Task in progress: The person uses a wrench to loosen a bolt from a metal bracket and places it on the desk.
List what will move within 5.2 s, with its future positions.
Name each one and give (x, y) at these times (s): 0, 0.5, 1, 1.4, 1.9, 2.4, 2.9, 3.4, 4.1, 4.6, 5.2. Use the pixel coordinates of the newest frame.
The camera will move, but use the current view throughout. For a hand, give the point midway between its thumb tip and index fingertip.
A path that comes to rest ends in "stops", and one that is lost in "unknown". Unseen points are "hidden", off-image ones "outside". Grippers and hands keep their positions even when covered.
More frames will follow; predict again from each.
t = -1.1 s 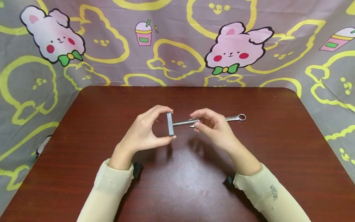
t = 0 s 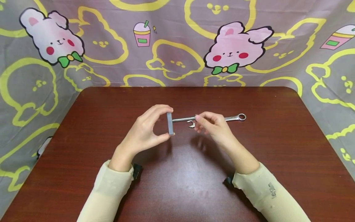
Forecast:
gray metal bracket with holes: (170, 123) (169, 124) (169, 124) (169, 124) (169, 123) (167, 122) (162, 123) (162, 124) (162, 124) (160, 125) (157, 125)
long silver bolt: (186, 119) (185, 120) (185, 120) (186, 120) (186, 120) (188, 122) (187, 121) (182, 120) (178, 122) (176, 122) (174, 122)
left hand: (171, 122) (170, 123) (170, 124) (170, 124) (171, 124) (168, 123) (163, 124) (162, 124) (161, 123) (160, 124) (156, 124)
right hand: (196, 121) (193, 120) (194, 120) (194, 121) (194, 120) (195, 119) (192, 117) (186, 115) (181, 116) (179, 116) (178, 117)

